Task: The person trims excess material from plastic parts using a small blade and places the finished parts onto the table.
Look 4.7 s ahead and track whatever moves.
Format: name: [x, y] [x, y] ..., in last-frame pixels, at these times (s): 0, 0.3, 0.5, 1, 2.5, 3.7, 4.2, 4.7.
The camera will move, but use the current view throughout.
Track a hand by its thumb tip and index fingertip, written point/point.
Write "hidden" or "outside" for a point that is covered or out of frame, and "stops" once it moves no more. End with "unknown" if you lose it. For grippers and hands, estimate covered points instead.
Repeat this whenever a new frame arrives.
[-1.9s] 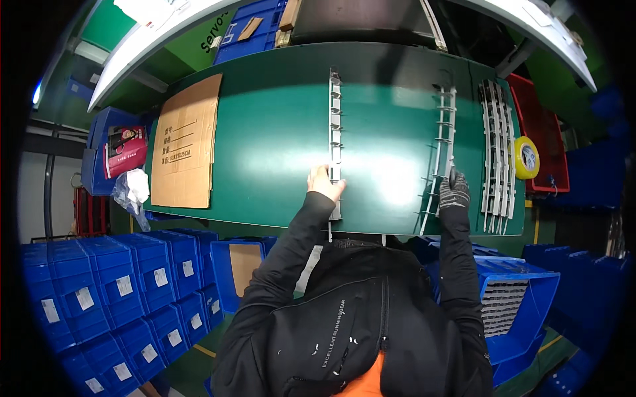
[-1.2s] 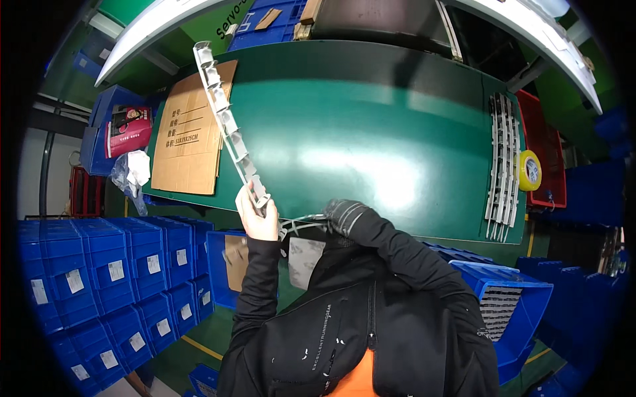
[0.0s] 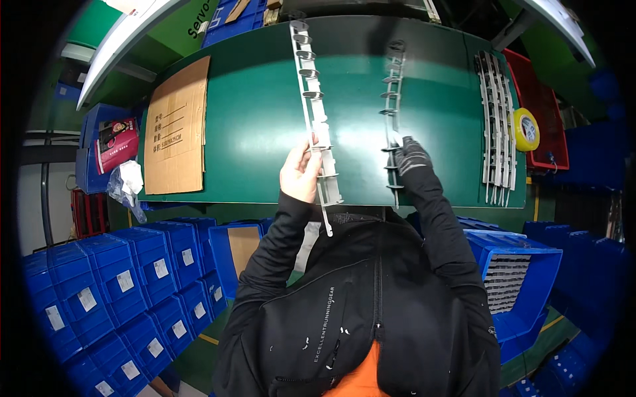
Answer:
gray finned plastic strip: [316, 121] [292, 107] [301, 103] [328, 120] [361, 132] [409, 104] [469, 120] [477, 120]
gray finned plastic strip: [393, 121] [323, 195] [361, 108] [395, 123] [402, 128] [414, 105] [474, 121] [481, 120]
left hand: [319, 155]/[312, 136] [296, 161]/[289, 142] [303, 159]/[299, 141] [324, 152]/[322, 140] [354, 166]/[356, 150] [407, 132]/[395, 119] [469, 126]/[457, 113] [409, 106]/[395, 96]
right hand: [398, 148]/[405, 141] [347, 192]/[342, 181] [385, 160]/[383, 152] [403, 154]/[410, 150] [415, 158]/[409, 148] [413, 164]/[425, 148] [404, 198]/[405, 196] [409, 193]/[408, 195]

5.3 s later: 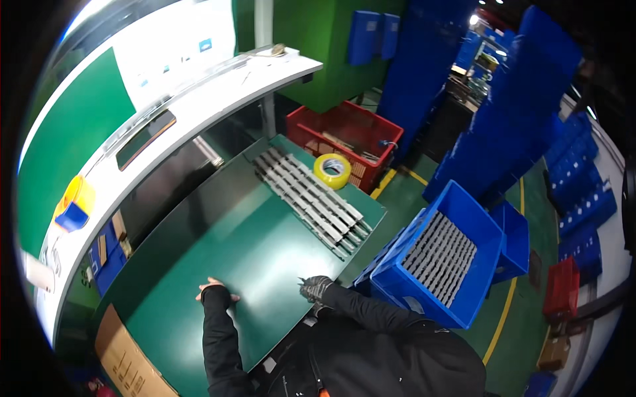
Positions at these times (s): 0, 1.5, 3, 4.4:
small trimming knife: [303, 281] [320, 276] hidden [304, 313]
left hand: [241, 300]/[208, 278] [247, 293]/[215, 270] [157, 209]/[150, 199] [240, 314]/[220, 311]
right hand: [301, 290]/[304, 293] [314, 282]/[314, 285] [336, 300]/[336, 293] [300, 310]/[300, 315]

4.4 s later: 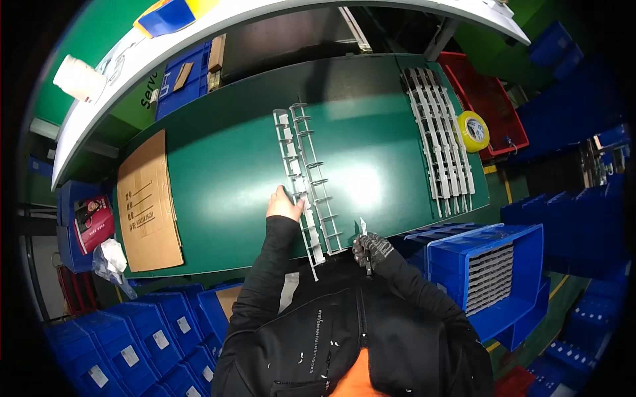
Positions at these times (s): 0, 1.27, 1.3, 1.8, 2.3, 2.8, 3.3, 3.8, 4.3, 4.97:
gray finned plastic strip: [298, 187] [300, 242] [301, 242] [308, 243] [310, 242] [308, 239] [308, 239] [332, 231] [339, 229] [334, 219]
small trimming knife: [365, 238] [349, 191] [343, 198] [334, 214] [339, 205] [346, 219] [337, 220] [359, 236] hidden hidden
left hand: [299, 201]/[280, 187] [295, 247]/[305, 233] [295, 248]/[304, 233] [301, 250]/[309, 234] [305, 248]/[312, 232] [304, 245]/[311, 228] [305, 243]/[312, 225] [301, 244]/[323, 230] [307, 252]/[322, 237] [309, 246]/[318, 246]
right hand: [364, 234]/[359, 238] [348, 203]/[347, 206] [347, 208]/[346, 209] [344, 216]/[340, 217] [352, 216]/[342, 208] [353, 221]/[353, 218] [342, 227]/[347, 219] [376, 182]/[359, 181] [360, 206]/[353, 207] [360, 210]/[355, 216]

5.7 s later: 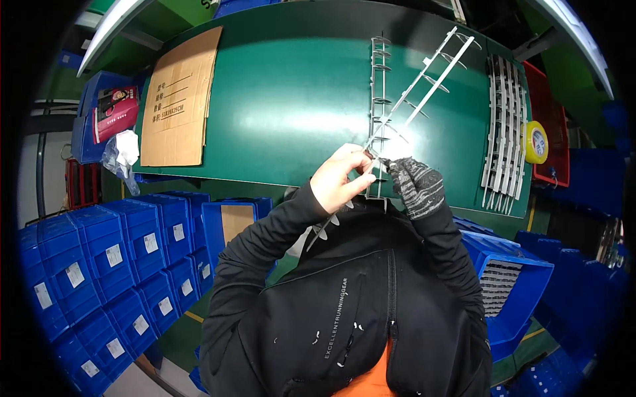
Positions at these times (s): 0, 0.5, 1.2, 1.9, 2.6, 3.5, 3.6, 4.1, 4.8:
gray finned plastic strip: [380, 147] [407, 144] [420, 98] [427, 103] [360, 99] [344, 100] stops
gray finned plastic strip: [378, 112] [378, 112] [378, 112] [378, 112] [378, 112] [303, 124] [287, 125] [305, 196] [318, 201]
small trimming knife: [386, 163] [465, 131] [444, 122] [421, 114] [375, 148] [343, 171] [346, 169] [361, 157] [373, 160]
left hand: [371, 180]/[366, 173] [351, 167]/[360, 150] [356, 153]/[354, 155] [365, 167]/[374, 151] [317, 130]/[340, 136] [234, 64]/[245, 59] [196, 55]/[212, 54] [336, 124]/[334, 131] [355, 143]/[361, 151]
right hand: [397, 173]/[393, 168] [446, 133]/[438, 131] [390, 180]/[381, 196] [409, 123]/[403, 125] [376, 152]/[375, 153] [355, 198]/[348, 181] [356, 194]/[349, 174] [373, 167]/[372, 163] [386, 169]/[387, 165]

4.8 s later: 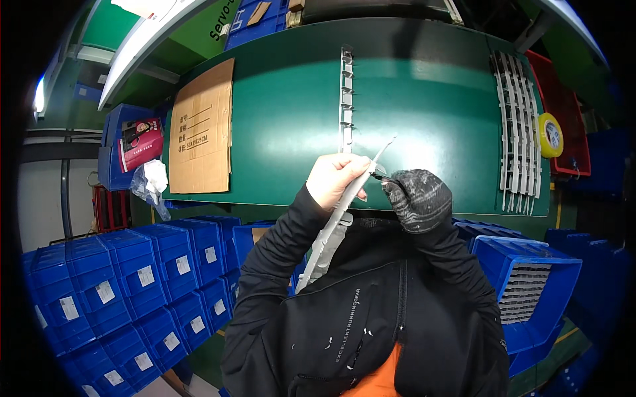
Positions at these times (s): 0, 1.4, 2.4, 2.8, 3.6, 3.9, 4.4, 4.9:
gray finned plastic strip: [335, 220] [343, 219] [344, 218] [344, 217] [345, 218] [340, 232] [339, 233] [203, 183]
small trimming knife: [383, 178] [404, 166] [386, 178] [387, 176] [403, 170] [411, 163] [408, 167] [441, 157]
left hand: [365, 163]/[372, 170] [367, 165]/[375, 168] [368, 159]/[375, 170] [368, 162]/[378, 167] [371, 165]/[378, 169] [376, 172]/[375, 172] [374, 168]/[375, 167] [125, 151]/[142, 159]
right hand: [396, 185]/[397, 181] [405, 179]/[400, 186] [381, 191]/[380, 181] [382, 192]/[380, 181] [393, 189]/[388, 187] [396, 182]/[391, 184] [389, 186]/[390, 182] [418, 167]/[409, 171]

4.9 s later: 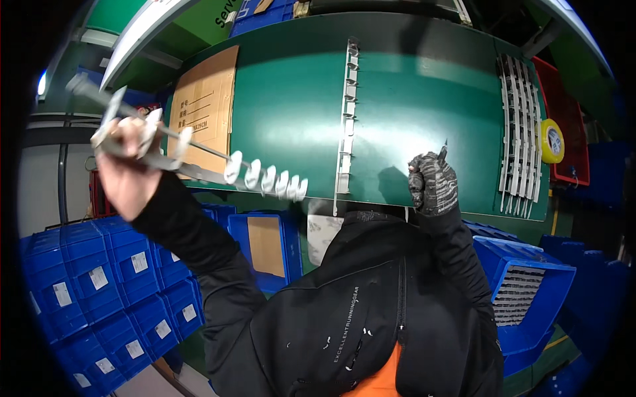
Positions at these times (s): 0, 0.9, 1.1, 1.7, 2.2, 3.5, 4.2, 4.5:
gray finned plastic strip: [204, 164] [374, 178] [365, 175] [398, 251] [391, 254] [366, 172] stops
small trimming knife: [443, 153] [442, 115] [434, 125] [415, 149] [428, 146] [414, 150] [398, 158] [418, 156]
left hand: [126, 129]/[143, 138] [354, 150]/[378, 157] [374, 137]/[392, 166] [417, 249]/[417, 248] [403, 251]/[402, 246] [370, 135]/[385, 160] [365, 137]/[381, 159] [362, 134]/[371, 155]
right hand: [420, 162]/[411, 165] [415, 127]/[412, 126] [409, 133]/[407, 130] [408, 165]/[401, 163] [420, 161]/[410, 159] [419, 168]/[423, 161] [405, 176]/[410, 170] [423, 170]/[420, 167]

